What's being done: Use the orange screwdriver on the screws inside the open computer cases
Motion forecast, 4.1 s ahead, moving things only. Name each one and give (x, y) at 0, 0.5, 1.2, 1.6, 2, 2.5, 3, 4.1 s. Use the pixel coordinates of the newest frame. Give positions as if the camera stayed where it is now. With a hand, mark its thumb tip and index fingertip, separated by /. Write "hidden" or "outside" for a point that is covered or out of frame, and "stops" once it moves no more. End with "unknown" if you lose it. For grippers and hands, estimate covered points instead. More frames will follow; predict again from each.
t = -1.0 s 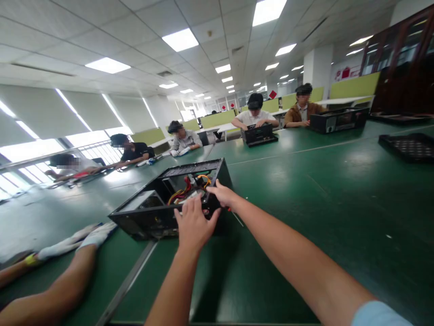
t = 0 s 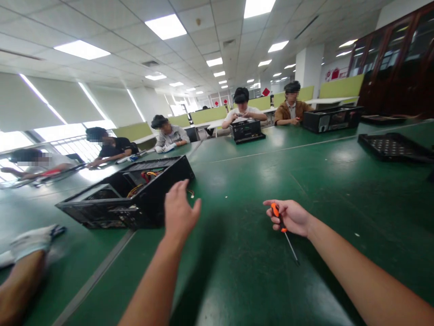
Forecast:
orange and black screwdriver: (282, 226) (262, 223) (261, 215) (262, 218) (260, 217) (247, 212) (255, 221) (254, 224)
left hand: (199, 199)/(188, 182) (253, 220)/(255, 213) (254, 225)/(251, 215) (259, 234)/(259, 224) (259, 236)/(257, 227) (244, 212)/(240, 204) (253, 227)/(253, 222) (255, 229)/(253, 219)
right hand: (277, 213)/(265, 204) (258, 221)/(257, 230) (270, 198)/(268, 208) (267, 201)/(266, 211) (269, 200)/(267, 207) (264, 219)/(264, 221) (267, 218)/(267, 219) (269, 223)/(269, 225)

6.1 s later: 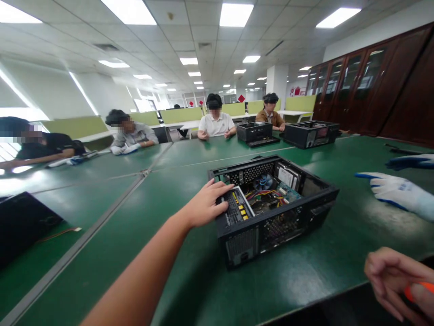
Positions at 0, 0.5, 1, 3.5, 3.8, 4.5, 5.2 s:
orange and black screwdriver: hidden hidden (344, 254) (230, 187) (217, 198) (217, 202) (220, 220)
black computer case with blue card: (273, 206) (218, 239) (216, 246) stops
black CPU cooler fan with holographic sticker: (264, 182) (264, 182) (238, 198) (211, 250) stops
left hand: (228, 203)/(235, 186) (189, 213)/(190, 199) (241, 211)/(231, 194) (141, 235)/(157, 211) (138, 240)/(156, 222) (138, 237)/(153, 222) unknown

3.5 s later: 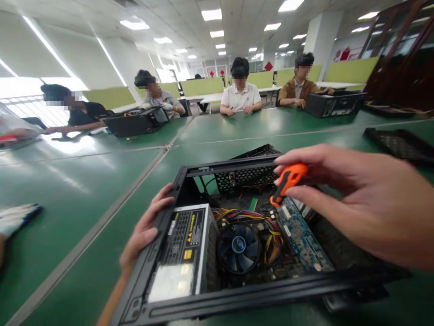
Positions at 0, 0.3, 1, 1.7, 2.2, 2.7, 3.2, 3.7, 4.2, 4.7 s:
orange and black screwdriver: (285, 184) (254, 193) (253, 197) (263, 229) (261, 244) (219, 236) (214, 248) (215, 256) (214, 204) (216, 204)
left hand: (160, 223)/(177, 194) (157, 227)/(177, 207) (156, 226)/(172, 210) unknown
right hand: (287, 190)/(272, 175) (261, 197)/(248, 184) (253, 204)/(248, 195) (273, 237)/(252, 217) (272, 253)/(248, 231) (229, 244)/(209, 233) (215, 259)/(206, 252) (215, 269)/(207, 261) (215, 206)/(204, 192) (216, 206)/(207, 194)

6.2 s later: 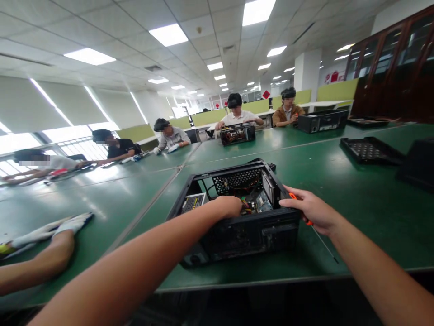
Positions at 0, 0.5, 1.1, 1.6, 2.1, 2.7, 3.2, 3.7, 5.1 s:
orange and black screwdriver: (309, 222) (251, 220) (207, 219) (269, 218) (270, 217) (269, 218) (268, 219) (267, 220) (238, 214)
black computer case with blue card: (234, 213) (181, 215) (122, 204) (123, 195) stops

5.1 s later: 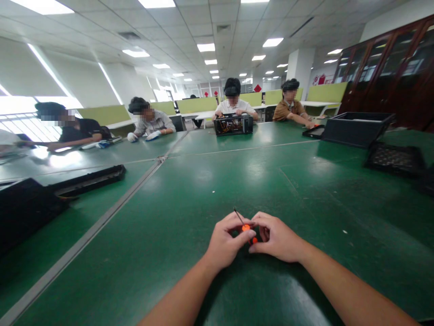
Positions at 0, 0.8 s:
orange and black screwdriver: (247, 230) (262, 215)
left hand: (253, 232)/(254, 227) (243, 216)/(235, 196)
right hand: (249, 252)/(247, 236) (260, 230)/(259, 224)

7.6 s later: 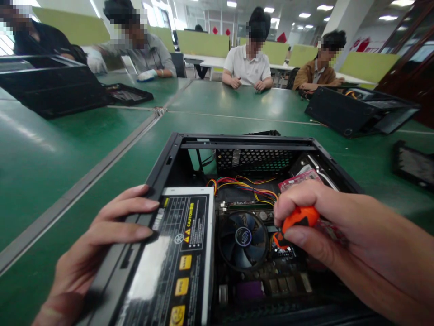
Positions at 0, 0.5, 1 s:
orange and black screwdriver: (293, 224) (280, 232) (260, 244)

